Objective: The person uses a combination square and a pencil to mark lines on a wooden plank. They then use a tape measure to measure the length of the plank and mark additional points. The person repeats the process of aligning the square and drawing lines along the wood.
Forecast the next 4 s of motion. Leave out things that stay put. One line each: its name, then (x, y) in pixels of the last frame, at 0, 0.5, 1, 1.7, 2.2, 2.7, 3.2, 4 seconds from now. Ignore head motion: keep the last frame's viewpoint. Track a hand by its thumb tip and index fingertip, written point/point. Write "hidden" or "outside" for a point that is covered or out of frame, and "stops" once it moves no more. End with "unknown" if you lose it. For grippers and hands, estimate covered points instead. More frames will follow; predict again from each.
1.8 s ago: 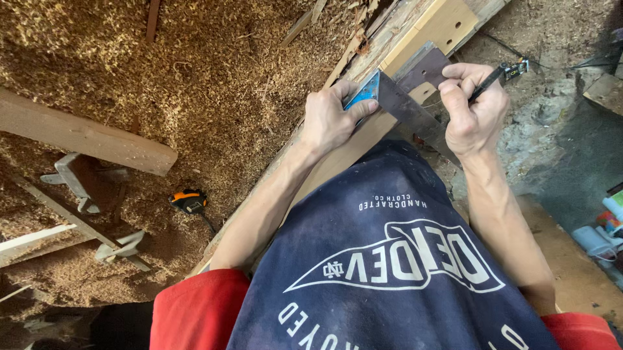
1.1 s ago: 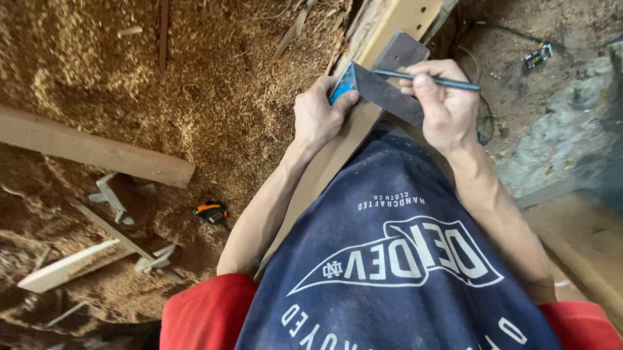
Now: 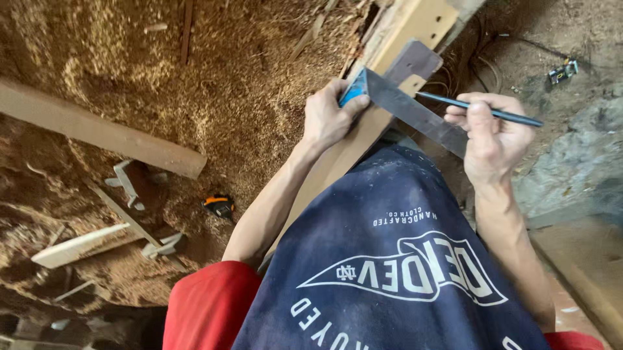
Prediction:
metal square with blue handle: (386, 98) (390, 101) (392, 98) (393, 93) (409, 86) (411, 85) (347, 73) (294, 228)
dark pencil: (480, 109) (474, 112) (463, 110) (451, 115) (513, 119) (486, 111) (506, 122) (323, 227)
left hand: (366, 99)/(352, 91) (370, 105)/(357, 96) (373, 103)/(355, 95) (375, 97)/(358, 90) (385, 91)/(371, 81) (389, 90)/(373, 81) (342, 105)/(334, 97) (337, 217)/(321, 232)
right hand: (479, 104)/(475, 98) (473, 105)/(471, 103) (463, 106)/(464, 99) (445, 110)/(445, 102) (507, 113)/(505, 110) (481, 105)/(481, 101) (496, 125)/(473, 118) (331, 240)/(329, 227)

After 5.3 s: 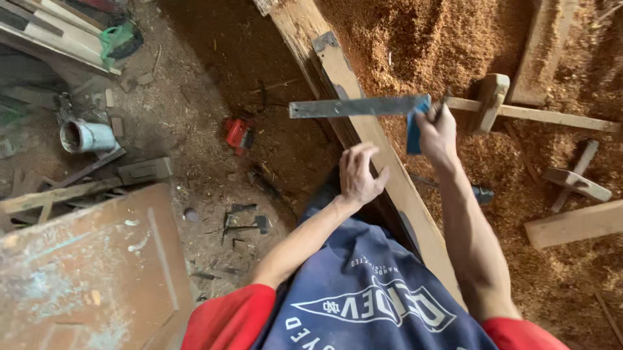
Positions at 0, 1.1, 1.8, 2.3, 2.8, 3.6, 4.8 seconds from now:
metal square with blue handle: (391, 105) (361, 85) (369, 84) (369, 85) (372, 84) (367, 82) (378, 92)
dark pencil: (441, 107) (404, 78) (416, 68) (429, 20) (395, 8) (410, 66) (415, 30)
left hand: (387, 168)/(375, 150) (415, 113)/(375, 85) (406, 116)/(381, 88) (421, 107)/(385, 85) (421, 106)/(388, 86) (422, 102)/(383, 88) (426, 116)/(394, 95)
right hand: (420, 115)/(422, 114) (384, 96)/(403, 87) (391, 88)/(411, 79) (415, 15)/(406, 30) (383, 8)/(383, 21) (395, 85)/(411, 77) (403, 30)/(398, 41)

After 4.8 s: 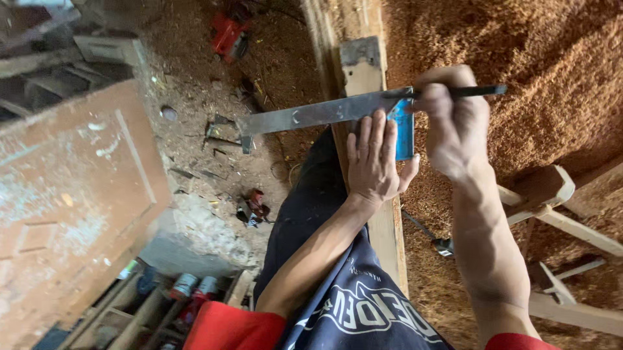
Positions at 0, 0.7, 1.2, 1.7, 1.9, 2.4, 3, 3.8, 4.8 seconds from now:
metal square with blue handle: (370, 105) (373, 102) (373, 96) outside outside (363, 44) outside outside outside
dark pencil: (450, 92) (440, 82) (442, 113) (603, 12) (545, 12) (432, 49) (551, 44) outside outside
left hand: (414, 157)/(388, 121) (410, 158)/(398, 119) (418, 158)/(394, 113) (403, 125)/(374, 96) (400, 121)/(373, 97) (394, 117)/(373, 96) (407, 90)/(366, 63) (414, 58)/outside (415, 28)/outside
right hand: (436, 89)/(423, 91) (430, 79)/(420, 86) (407, 119)/(422, 129) (525, 17)/(549, 47) (475, 24)/(502, 48) (401, 72)/(424, 77) (495, 41)/(516, 61) outside/(408, 7) outside

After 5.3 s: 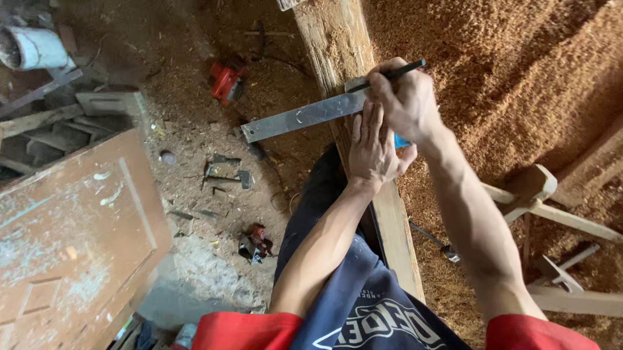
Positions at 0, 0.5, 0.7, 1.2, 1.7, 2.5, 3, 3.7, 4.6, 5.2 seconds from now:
metal square with blue handle: (346, 104) (323, 90) (318, 87) (409, 186) (449, 332) outside (426, 327) (417, 310) (376, 328) (423, 331)
dark pencil: (387, 76) (384, 39) (391, 54) (428, 226) outside outside (390, 343) (388, 329) (347, 328) (389, 340)
wooden plank with dark paint patches: (399, 258) (399, 258) (399, 258) (399, 258) (390, 241) (448, 208) stops
pale wooden plank with two holes: hidden hidden hidden hidden (391, 271) (381, 239) (386, 238) (380, 219) (549, 244) (374, 166)
left hand: (413, 146)/(385, 103) (381, 123)/(352, 90) (377, 125)/(345, 81) (345, 257)/(372, 233) (385, 255)/(417, 249) (375, 247)/(405, 241) (378, 255)/(411, 247) (384, 248)/(417, 246) outside (402, 221)/(405, 219)
right hand: (380, 73)/(375, 81) (371, 44)/(371, 50) (381, 65)/(376, 70) (407, 216)/(413, 227) (421, 345)/outside outside (399, 333)/(394, 342) (392, 313)/(386, 325) (359, 325)/(360, 325) (397, 328)/(393, 337)

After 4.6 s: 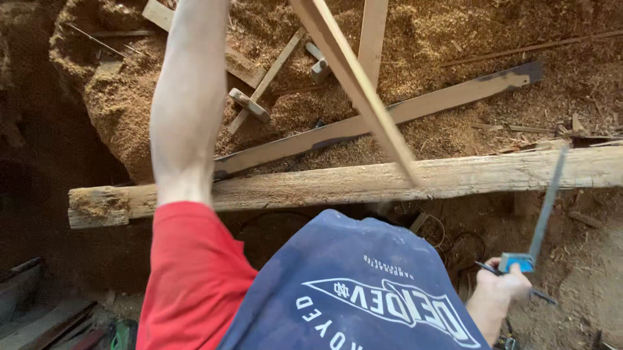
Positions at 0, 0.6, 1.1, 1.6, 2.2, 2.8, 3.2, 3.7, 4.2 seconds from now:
metal square with blue handle: (537, 238) (516, 177) (465, 196) (457, 192) (438, 196) (432, 199) (435, 191) (438, 192) (459, 167)
dark pencil: (516, 282) (515, 232) (456, 240) (440, 230) (449, 229) (482, 233) (484, 209) (489, 215) (488, 202)
pale wooden plank with two holes: (341, 60) (317, 189) (348, 200) (352, 204) (360, 208) (337, 203) stops
left hand: outside (297, 196)/(295, 193) (309, 197)/(313, 198) (339, 215)/(323, 184) (381, 221)/(384, 179) (411, 220)/(442, 197) (416, 218)/(446, 196) (418, 218)/(448, 197) (408, 217)/(411, 178)
right hand: (520, 263)/(520, 260) (501, 213)/(509, 224) (444, 224)/(449, 224) (435, 210)/(436, 210) (439, 215)/(444, 218) (489, 225)/(473, 226) (481, 200)/(478, 200) (484, 207)/(482, 208) (458, 196)/(476, 204)

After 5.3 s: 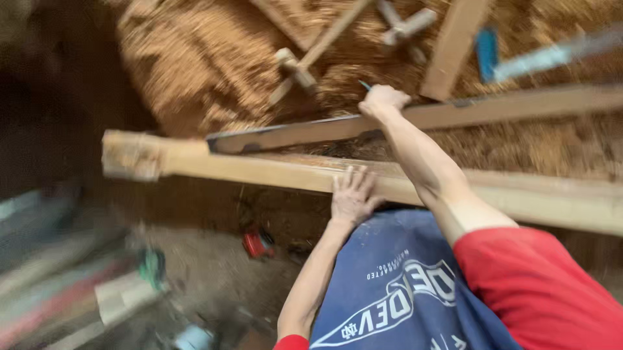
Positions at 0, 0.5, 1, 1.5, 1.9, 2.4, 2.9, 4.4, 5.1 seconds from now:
dark pencil: (370, 89) (399, 85) (387, 80) (474, 147) (444, 240) (464, 239) (584, 272) (574, 253) (570, 253)
wooden plank with dark paint patches: (419, 117) (444, 122) (437, 119) (348, 96) stops
orange and black tape measure: hidden hidden hidden (418, 149) (398, 235) (394, 249) (300, 183) (318, 177) (320, 177)
left hand: (382, 201)/(373, 173) (332, 135)/(334, 109) (331, 128)/(332, 110) (378, 126)/(382, 129) (404, 232)/(416, 225) (409, 249)/(405, 243) (314, 186)/(305, 179) (322, 174)/(310, 167) (319, 173)/(308, 171)
right hand: (370, 106)/(378, 101) (405, 102)/(408, 100) (385, 105)/(398, 96) (424, 168)/(448, 157) (422, 251)/(430, 251) (430, 253)/(454, 253) (571, 246)/(572, 249) (535, 233)/(548, 252) (536, 235)/(548, 252)

